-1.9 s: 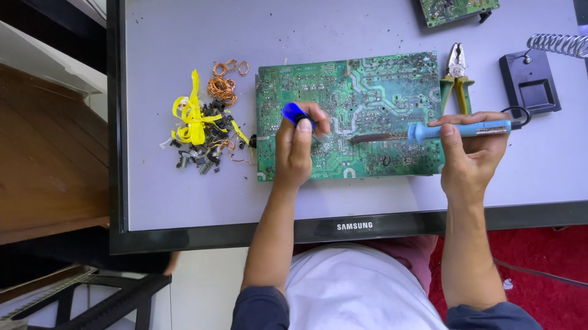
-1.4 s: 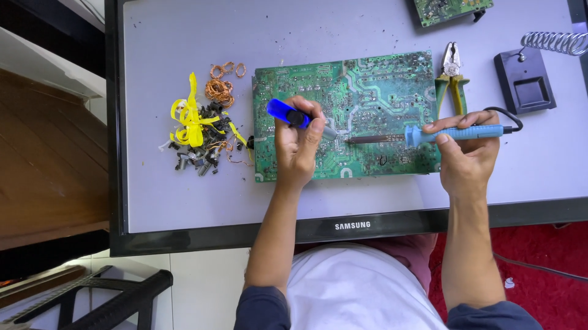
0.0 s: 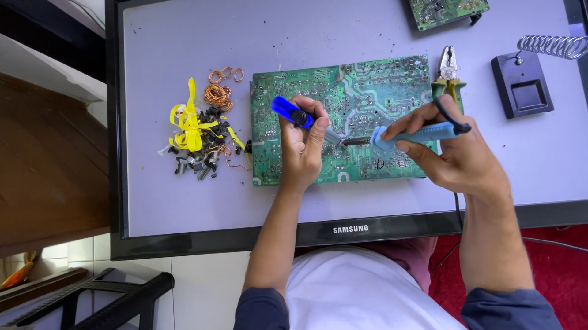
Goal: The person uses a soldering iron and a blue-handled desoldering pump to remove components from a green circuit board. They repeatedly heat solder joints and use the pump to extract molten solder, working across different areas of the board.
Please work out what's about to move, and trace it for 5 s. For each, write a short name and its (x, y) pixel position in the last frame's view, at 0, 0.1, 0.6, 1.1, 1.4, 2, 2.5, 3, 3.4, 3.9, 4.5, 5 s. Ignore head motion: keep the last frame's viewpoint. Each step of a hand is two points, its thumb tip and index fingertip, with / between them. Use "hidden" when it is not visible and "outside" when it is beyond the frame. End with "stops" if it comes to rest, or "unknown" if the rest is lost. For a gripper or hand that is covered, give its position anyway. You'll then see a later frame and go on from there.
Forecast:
light blue soldering iron: (390, 138) (394, 134) (421, 137) (424, 132) (422, 132) (419, 128) (421, 134) (435, 141) (433, 141) (429, 130) (416, 124) (410, 126)
blue desoldering pump: (306, 121) (309, 122) (318, 122) (290, 119) (289, 131) (292, 122) (284, 122) (314, 123) (322, 124) (275, 119) (282, 127) (287, 130)
left hand: (324, 120)/(314, 106) (328, 120)/(318, 108) (338, 122)/(332, 113) (302, 117)/(300, 105) (267, 128)/(302, 141) (297, 119)/(309, 119) (280, 118)/(292, 116) (332, 124)/(324, 113) (340, 125)/(338, 117) (280, 115)/(282, 106) (266, 129)/(288, 121) (269, 130)/(295, 125)
right hand: (400, 145)/(414, 132) (402, 138)/(419, 125) (439, 127)/(467, 120) (449, 121)/(468, 122) (447, 120)/(465, 122) (440, 114)/(462, 113) (438, 130)/(463, 121) (459, 127)/(474, 131) (457, 127)/(472, 130) (453, 129)/(473, 128) (436, 123)/(456, 120) (429, 121)/(447, 118)

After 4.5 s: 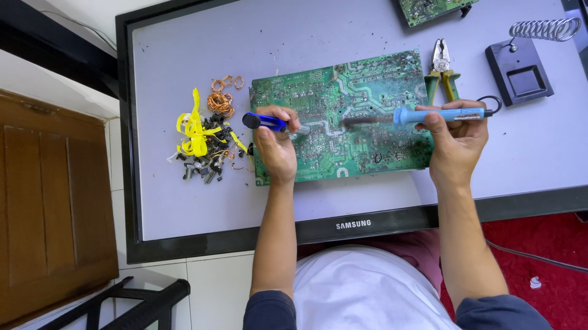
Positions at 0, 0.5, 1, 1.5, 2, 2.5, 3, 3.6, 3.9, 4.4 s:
light blue soldering iron: (411, 116) (404, 118) (403, 117) (400, 121) (401, 117) (405, 112) stops
left hand: (262, 128)/(284, 120) (265, 129)/(291, 124) (259, 136)/(287, 127) (253, 137)/(282, 127) (260, 138)/(284, 129) (264, 136)/(284, 129) (262, 137)/(284, 130) (257, 135)/(282, 128) (251, 138)/(280, 128) (238, 117)/(289, 124)
right hand: (429, 113)/(450, 109) (421, 111)/(440, 108) (419, 112)/(438, 110) (415, 111)/(432, 107) (423, 102)/(437, 104) (427, 98)/(442, 99) (428, 96)/(441, 98) (426, 98)/(439, 99) (429, 95)/(442, 97) (423, 96)/(438, 97)

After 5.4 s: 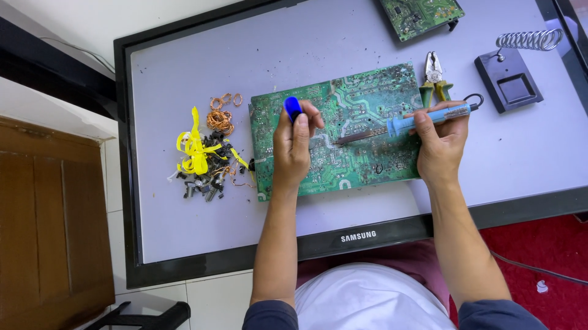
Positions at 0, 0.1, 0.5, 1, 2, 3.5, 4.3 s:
light blue soldering iron: (403, 125) (404, 126) (407, 125) (410, 120) (412, 123) (376, 121) (393, 85)
blue desoldering pump: (299, 117) (297, 119) (288, 125) (284, 131) (314, 126) (299, 122) (276, 132)
left hand: (304, 115)/(320, 116) (301, 116)/(318, 117) (288, 121)/(307, 121) (276, 127)/(292, 123) (329, 123)/(327, 118) (302, 119)/(316, 125) (272, 129)/(284, 130)
right hand: (419, 111)/(435, 110) (419, 114)/(436, 111) (427, 114)/(439, 113) (433, 111)/(445, 112) (435, 110)/(446, 111) (373, 124)/(386, 115) (403, 62)/(417, 65)

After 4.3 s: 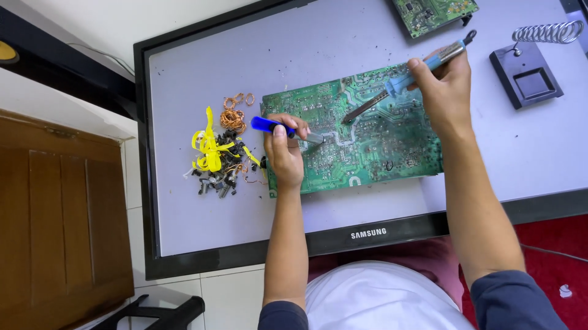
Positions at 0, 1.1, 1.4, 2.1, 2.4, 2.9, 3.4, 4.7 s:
light blue soldering iron: (402, 82) (406, 91) (401, 92) (400, 96) (403, 100) (423, 99) (440, 83) (434, 92)
blue desoldering pump: (286, 130) (287, 133) (287, 133) (299, 99) (305, 102) (315, 105) (296, 112) (306, 113)
left hand: (282, 128)/(294, 129) (283, 130)/(295, 132) (284, 130)/(296, 132) (315, 93)/(302, 81) (320, 96)/(310, 85) (331, 101)/(325, 93) (290, 107)/(305, 106) (309, 111)/(320, 113)
right hand: (413, 60)/(427, 62) (423, 67)/(436, 71) (411, 73)/(429, 69) (409, 83)/(425, 79) (416, 89)/(430, 81) (439, 76)/(453, 73) (463, 65)/(478, 67) (460, 67)/(470, 67)

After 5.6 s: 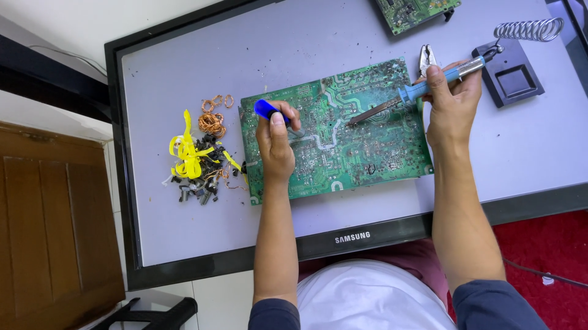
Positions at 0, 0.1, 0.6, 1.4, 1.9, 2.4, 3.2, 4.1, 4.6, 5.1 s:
light blue soldering iron: (415, 92) (414, 91) (397, 89) (356, 99) (405, 92) (417, 106) stops
blue desoldering pump: (277, 117) (277, 117) (280, 116) (274, 108) (303, 100) (314, 101) (272, 126) (276, 118) stops
left hand: (278, 115)/(293, 117) (278, 116)/(293, 118) (282, 115)/(296, 116) (280, 104)/(278, 97) (315, 95)/(308, 85) (328, 98)/(325, 91) (242, 122)/(283, 133) (277, 114)/(293, 121) stops
right hand: (434, 66)/(448, 70) (433, 65)/(448, 71) (403, 66)/(422, 60) (336, 99)/(350, 100) (414, 67)/(429, 66) (432, 90)/(444, 88) (441, 83)/(448, 89) (442, 80)/(455, 84) (433, 85)/(446, 86) (437, 85)/(448, 87)

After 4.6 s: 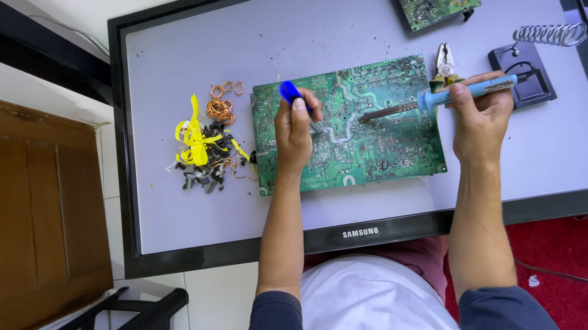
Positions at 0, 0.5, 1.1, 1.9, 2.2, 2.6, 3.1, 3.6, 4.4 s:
light blue soldering iron: (435, 99) (436, 99) (434, 99) (438, 102) (433, 98) (384, 83) (396, 68) (439, 81) (435, 98)
right hand: (456, 82)/(468, 84) (459, 82)/(469, 85) (451, 85)/(465, 86) (462, 84)/(474, 90) (454, 74)/(487, 60) (374, 78)/(390, 63) (388, 42)/(416, 43) (459, 73)/(474, 73) (458, 82)/(465, 83)

